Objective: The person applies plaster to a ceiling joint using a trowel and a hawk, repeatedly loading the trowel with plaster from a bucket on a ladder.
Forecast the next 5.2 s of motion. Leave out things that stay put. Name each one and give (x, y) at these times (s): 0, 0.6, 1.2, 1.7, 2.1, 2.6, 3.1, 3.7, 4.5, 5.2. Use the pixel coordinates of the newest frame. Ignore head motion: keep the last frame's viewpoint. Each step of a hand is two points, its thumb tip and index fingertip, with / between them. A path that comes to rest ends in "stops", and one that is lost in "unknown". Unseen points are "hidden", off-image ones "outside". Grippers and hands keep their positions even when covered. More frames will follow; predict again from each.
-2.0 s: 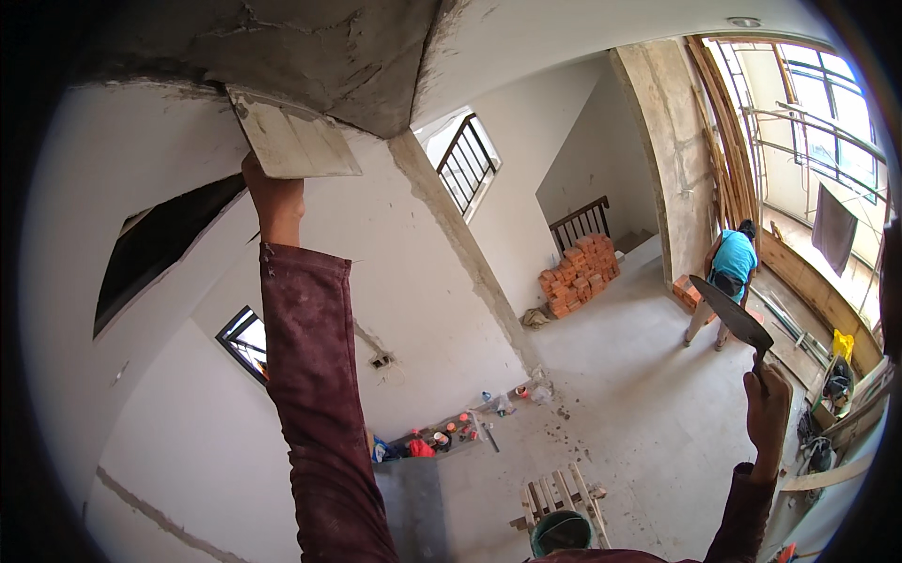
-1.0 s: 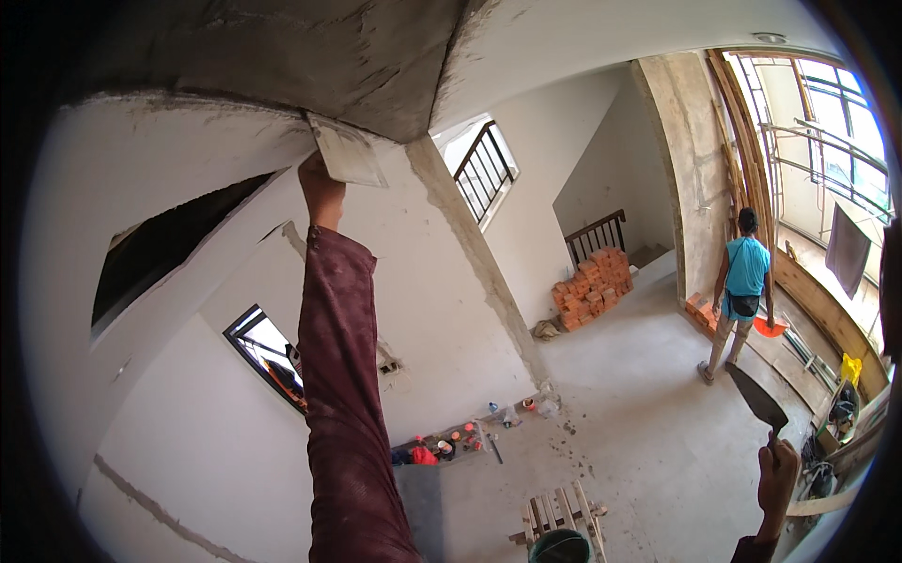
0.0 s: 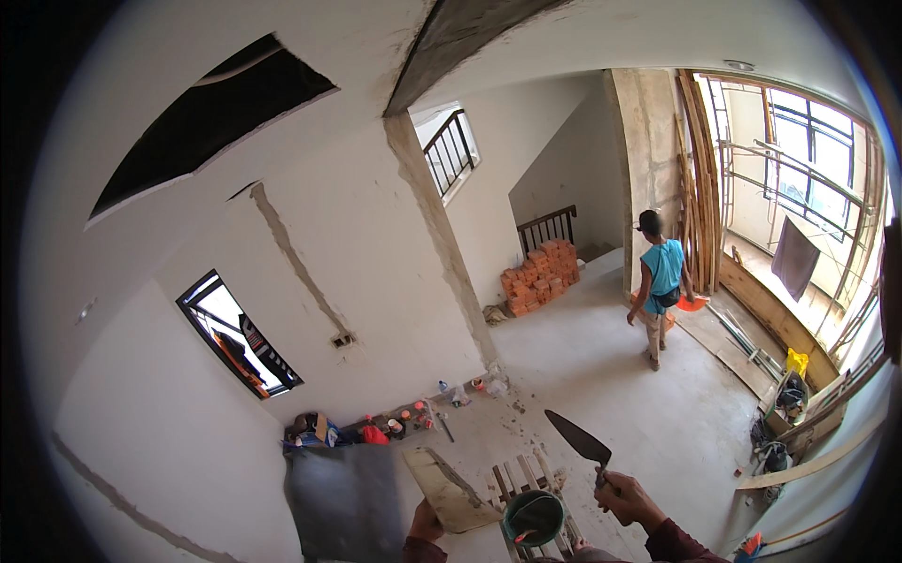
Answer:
rectangular plastering hawk: (450, 491) (452, 510) (452, 522) (465, 541) outside outside hidden hidden hidden outside
pointed steel trowel: (581, 441) (543, 496) (536, 515) (493, 545) (574, 547) outside outside outside outside outside
left hand: (444, 498)/(451, 487) (446, 520)/(452, 508) (445, 538)/(452, 526) (441, 561)/(447, 549) outside outside unknown
right hand: (597, 495)/(603, 494) (572, 545)/(578, 533) (583, 546)/(578, 529) (553, 559)/outside outside/(605, 558) outside outside outside outside outside

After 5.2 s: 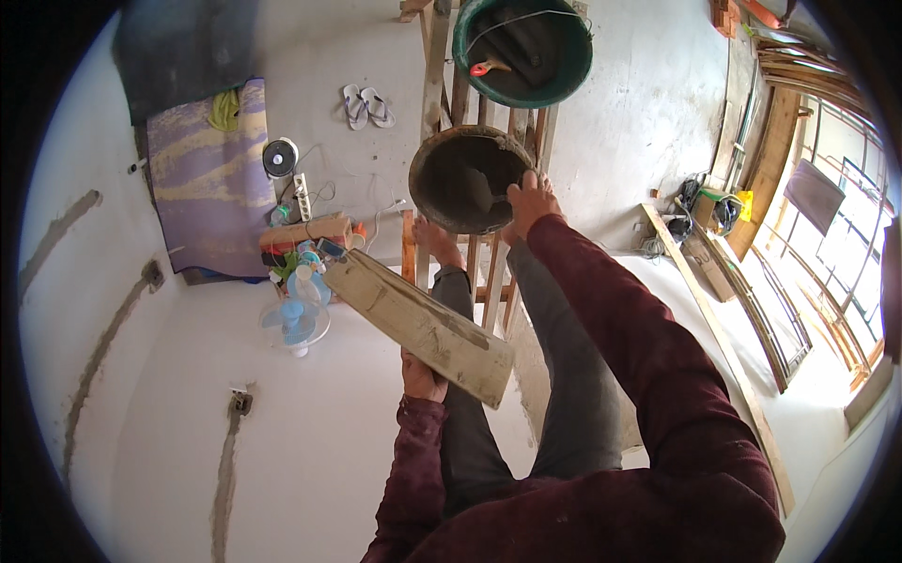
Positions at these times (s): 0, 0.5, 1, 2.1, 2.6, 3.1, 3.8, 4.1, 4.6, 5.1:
rectangular plastering hawk: (420, 327) (439, 340) (436, 337) (437, 315) (465, 317) (462, 318) (460, 320) (459, 321) (454, 334) (426, 339)
pointed steel trowel: (483, 191) (495, 182) (432, 195) (501, 180) (499, 151) (490, 155) (464, 168) (460, 171) (456, 183) (478, 205)
left hand: (415, 340)/(419, 321) (415, 248)/(431, 237) (410, 320)/(427, 305) (417, 327)/(437, 312) (435, 319)/(454, 300) (433, 307)/(449, 288) (438, 316)/(453, 297) (438, 317)/(452, 297) (433, 313)/(445, 293) (401, 333)/(412, 310)
right hand: (516, 211)/(516, 198) (534, 222)/(536, 211) (479, 239)/(488, 235) (556, 202)/(556, 184) (547, 164)/(546, 157) (515, 174)/(518, 167) (498, 197)/(504, 185) (490, 201)/(496, 192) (494, 218)/(497, 198) (534, 235)/(528, 218)

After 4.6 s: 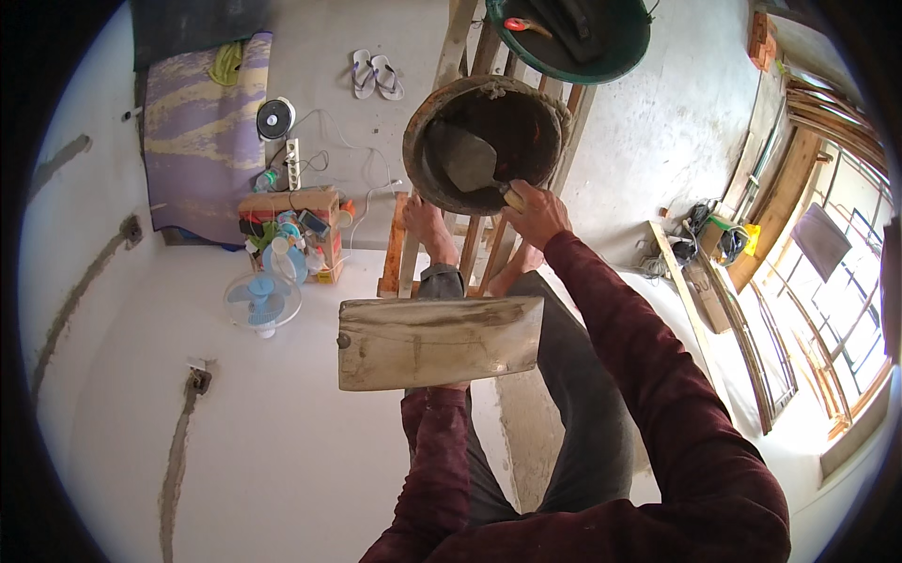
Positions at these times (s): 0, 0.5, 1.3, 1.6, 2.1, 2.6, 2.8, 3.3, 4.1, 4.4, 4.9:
rectangular plastering hawk: (440, 342) (406, 345) hidden hidden hidden hidden hidden hidden hidden hidden hidden
pointed steel trowel: (468, 160) (492, 189) hidden hidden hidden hidden hidden hidden hidden hidden hidden
left hand: (418, 313)/(436, 291) (377, 333)/(394, 307) unknown
right hand: (508, 209)/(514, 186) (554, 235)/(551, 214) unknown

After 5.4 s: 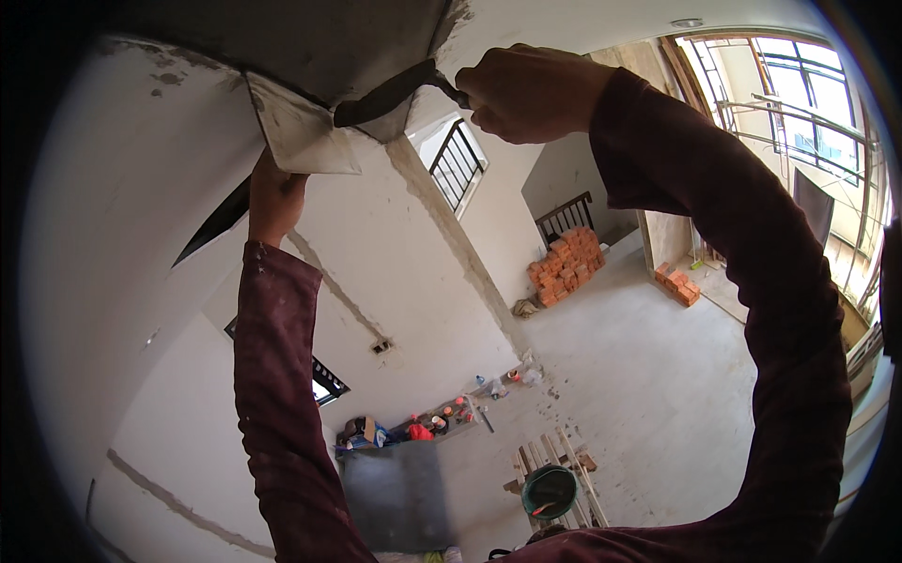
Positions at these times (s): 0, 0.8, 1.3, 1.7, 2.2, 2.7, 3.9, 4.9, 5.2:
rectangular plastering hawk: (300, 129) (308, 128) (307, 129) (315, 119) (314, 120) (305, 125) (308, 121) (316, 126) (320, 124)
pointed steel trowel: (389, 96) (370, 96) (355, 79) (385, 104) (362, 95) (410, 114) (434, 67) (423, 86) (381, 63)
right hand: (486, 112)/(491, 98) (487, 63)/(497, 70) (498, 48)/(538, 60) (466, 130)/(463, 117) (455, 79)/(466, 60) (489, 163)/(505, 156) (551, 148)/(564, 129) (538, 109)/(548, 91) (485, 72)/(490, 60)

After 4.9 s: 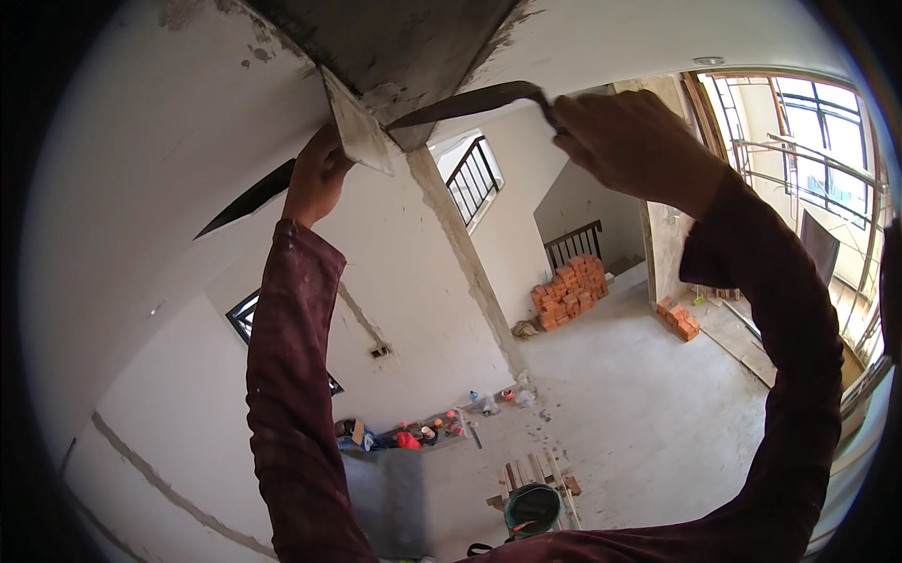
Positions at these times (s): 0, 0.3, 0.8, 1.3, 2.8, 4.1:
pointed steel trowel: (465, 103) (433, 78) (461, 122) (391, 111) (435, 60) (426, 113)
right hand: (563, 136)/(574, 120) (522, 99)/(528, 88) (549, 156)/(558, 142) (464, 136)/(485, 143) (557, 141)/(559, 117) (495, 150)/(503, 147)

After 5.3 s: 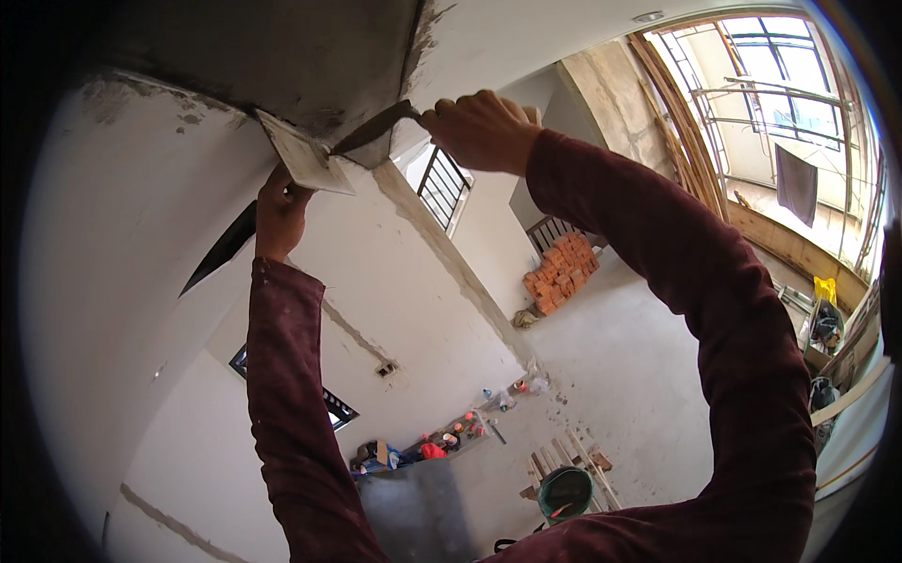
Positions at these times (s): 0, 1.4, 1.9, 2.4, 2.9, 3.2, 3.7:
rectangular plastering hawk: (303, 155) (285, 171) (300, 160) (295, 163) (306, 154) (302, 159) (296, 157)
pointed steel trowel: (371, 131) (376, 119) (350, 128) (367, 100) (357, 117) (358, 71) (362, 130)
left hand: (319, 180)/(317, 165) (303, 195)/(295, 177) (312, 188)/(304, 172) (303, 194)/(297, 181) (315, 185)/(308, 170) stops
right hand: (453, 127)/(450, 123) (487, 145)/(490, 138) (424, 144)/(435, 148) (496, 166)/(495, 156) (423, 91)/(422, 78) (514, 95)/(504, 68) (435, 111)/(430, 107)

